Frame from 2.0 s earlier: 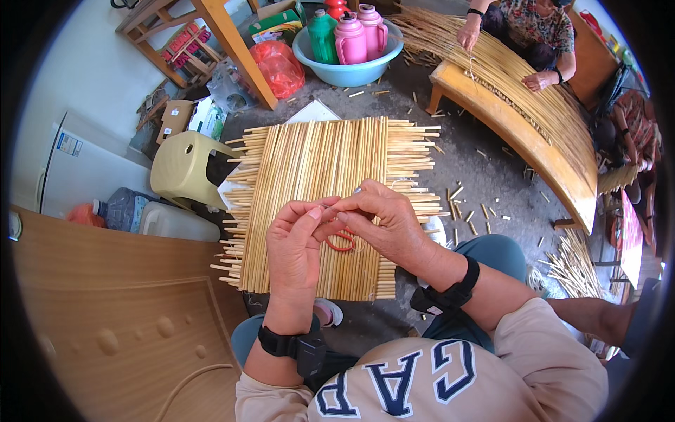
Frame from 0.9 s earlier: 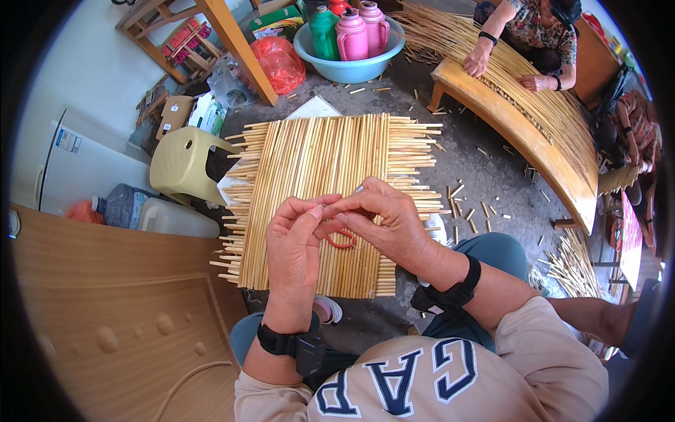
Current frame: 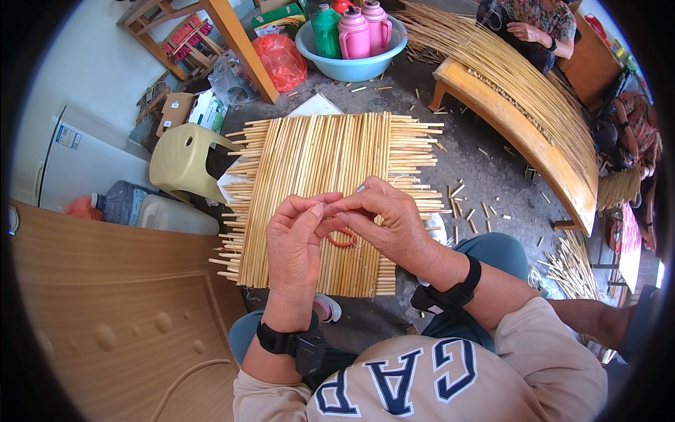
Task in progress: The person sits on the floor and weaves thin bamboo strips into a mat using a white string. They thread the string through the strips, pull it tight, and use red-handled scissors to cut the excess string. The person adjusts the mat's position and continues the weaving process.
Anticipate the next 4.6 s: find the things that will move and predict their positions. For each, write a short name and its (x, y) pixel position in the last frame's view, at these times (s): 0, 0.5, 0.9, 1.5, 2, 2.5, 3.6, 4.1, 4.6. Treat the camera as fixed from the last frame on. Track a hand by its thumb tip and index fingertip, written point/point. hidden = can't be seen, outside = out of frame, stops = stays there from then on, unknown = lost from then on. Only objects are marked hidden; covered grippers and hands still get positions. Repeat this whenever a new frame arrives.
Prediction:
white string: hidden (337, 199) (338, 211) (342, 207) (342, 207) (349, 198) (332, 219) stops
thin metal needle: hidden hidden hidden (341, 196) (342, 199) hidden (327, 214) stops
left hand: (316, 206)/(319, 203) (319, 206)/(324, 203) (334, 216)/(339, 216) (343, 220)/(342, 215) (347, 222)/(348, 216) (315, 213)/(319, 210) stops
right hand: (347, 219)/(341, 210) (347, 214)/(345, 206) (349, 218)/(351, 207) (352, 211)/(362, 212) (353, 210)/(366, 213) (355, 202)/(358, 200) (343, 228)/(346, 220) stops

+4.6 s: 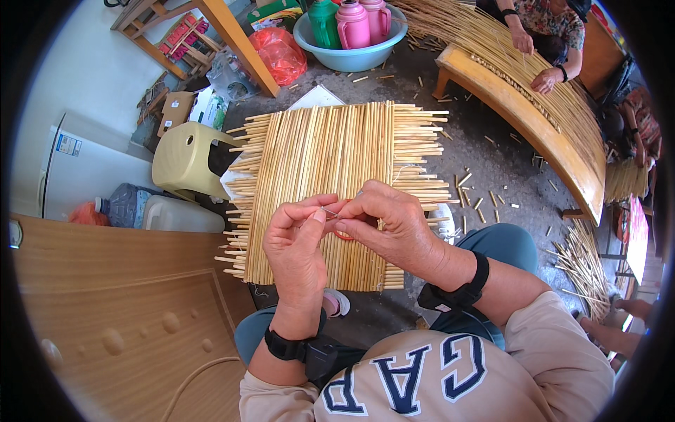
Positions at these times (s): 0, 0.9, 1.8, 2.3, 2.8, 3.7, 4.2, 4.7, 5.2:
white string: (333, 218) (322, 222) (350, 142) (405, 127) outside (424, 360) (285, 213) (327, 200) (344, 209)
thin metal needle: (328, 211) (318, 221) hidden hidden hidden hidden hidden hidden hidden
left hand: (318, 212)/(319, 211) (311, 212)/(313, 208) (234, 209)/(240, 206) (249, 202)/(253, 198) (312, 185)/(316, 182) (300, 175)/(305, 178) (261, 168)/(263, 169) (319, 190)/(321, 192) (339, 199)/(341, 202)
right hand: (344, 225)/(349, 218) (348, 225)/(344, 219) (476, 100)/(476, 106) (564, 86)/(566, 89) unknown

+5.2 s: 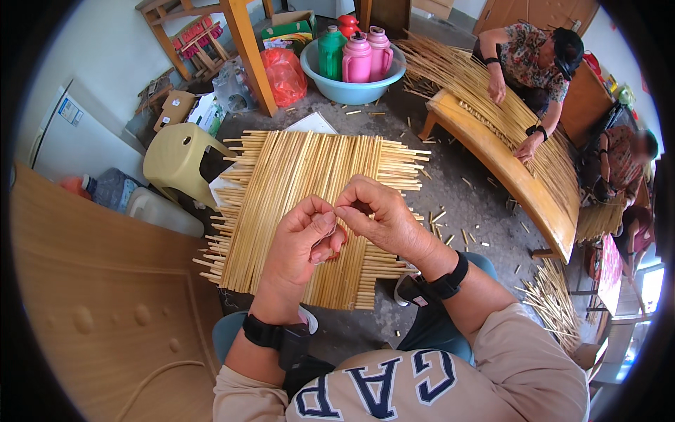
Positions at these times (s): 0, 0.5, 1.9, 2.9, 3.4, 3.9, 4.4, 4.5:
white string: (333, 222) (336, 214) (331, 217) (329, 219) (325, 230) (323, 246) (274, 209) (281, 208)
left hand: (330, 213)/(332, 216) (329, 218)/(337, 221) (325, 222)/(325, 219) (321, 220)/(323, 222) (315, 212)/(330, 221) (329, 226)/(332, 226) (161, 195)/(166, 195) (152, 203)/(154, 207)
right hand: (342, 213)/(346, 208) (344, 214)/(335, 204) (343, 213)/(341, 207) (339, 223)/(330, 214) (340, 214)/(340, 215) (340, 224)/(340, 215) (355, 207)/(351, 212) (380, 203)/(378, 207)

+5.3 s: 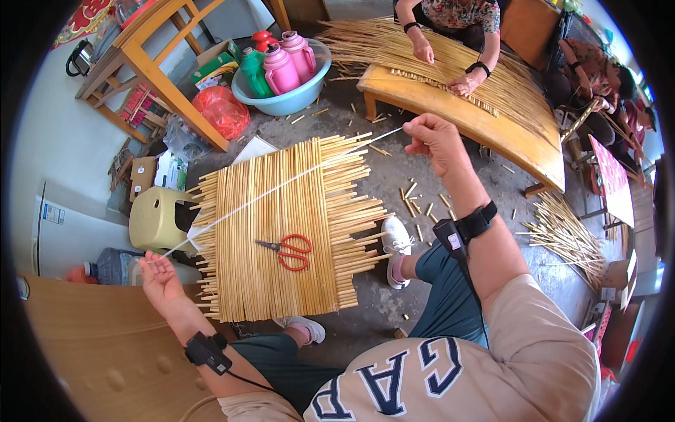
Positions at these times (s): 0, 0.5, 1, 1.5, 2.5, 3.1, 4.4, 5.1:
red-handled scissors: (287, 250) (287, 250) (287, 250) (287, 250) (287, 250) (287, 250) (289, 253) (297, 299)
white string: (281, 186) (313, 188) (342, 258) (333, 277) (361, 273) (269, 298) (261, 309) (268, 326)
left hand: (139, 262)/(142, 256) (197, 238)/(202, 239) (216, 227)/(219, 229) (196, 260)/(197, 261) (215, 258)/(217, 254) (228, 268)/(232, 268) (216, 257)/(220, 257) (238, 276)/(241, 277)
right hand: (408, 126)/(413, 128) (452, 125)/(450, 131) (478, 254)/(479, 252) (489, 242)/(490, 253) (553, 215)/(547, 216) (274, 331)/(262, 316) (311, 257)/(313, 247) (306, 306)/(318, 279)

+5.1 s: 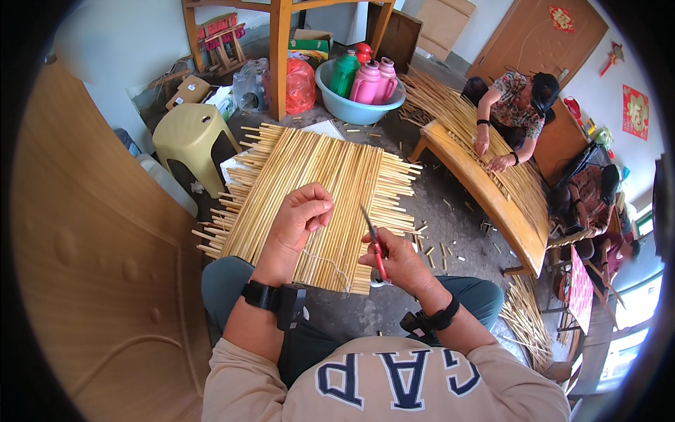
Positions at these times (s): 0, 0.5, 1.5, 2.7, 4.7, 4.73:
red-handled scissors: (374, 244) (366, 240) (350, 213) (226, 171) hidden hidden
white string: (327, 263) (330, 263) (340, 210) (445, 231) (486, 300) (496, 301)
thin metal needle: hidden hidden hidden (484, 195) (541, 237) (551, 235)
left hand: (327, 202)/(329, 206) (342, 214)/(343, 217) (335, 196)/(338, 195) (195, 152)/(197, 153) (248, 394)/(249, 393) (249, 396)/(250, 395)
right hand: (359, 262)/(372, 245) (353, 252)/(364, 252) (359, 238)/(362, 222) (473, 192)/(468, 195) (567, 197)/(546, 198) (580, 197)/(559, 200)

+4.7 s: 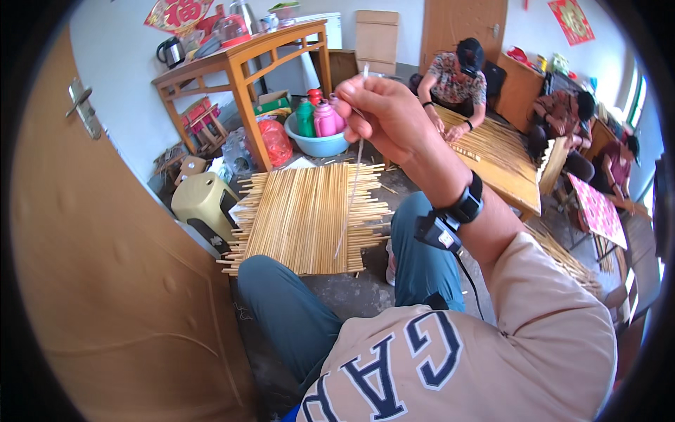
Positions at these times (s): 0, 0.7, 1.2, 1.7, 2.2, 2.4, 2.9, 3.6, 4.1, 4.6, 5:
white string: (358, 167) (344, 255) (339, 267) (337, 268) (336, 223) (336, 265) (336, 263) (332, 259) (335, 247) (294, 216) (295, 202)
left hand: (295, 411)/(297, 411) (311, 248)/(298, 206) (325, 221)/(332, 213) (329, 224)/(334, 225) (332, 228)/(334, 228) (335, 227)/(335, 227) (332, 227)/(333, 227) (332, 225)/(333, 224) (320, 210)/(326, 211) (175, 189)/(178, 190) (159, 205)/(160, 208)
right hand: (348, 85)/(343, 96) (319, 236)/(319, 230) (331, 219)/(328, 214) (348, 184)/(336, 189) (343, 200)/(333, 213) (341, 213)/(338, 220) (346, 200)/(339, 219) (350, 217)/(347, 216) (345, 207)/(332, 204) (372, 215)/(369, 222) (387, 186)/(388, 191)

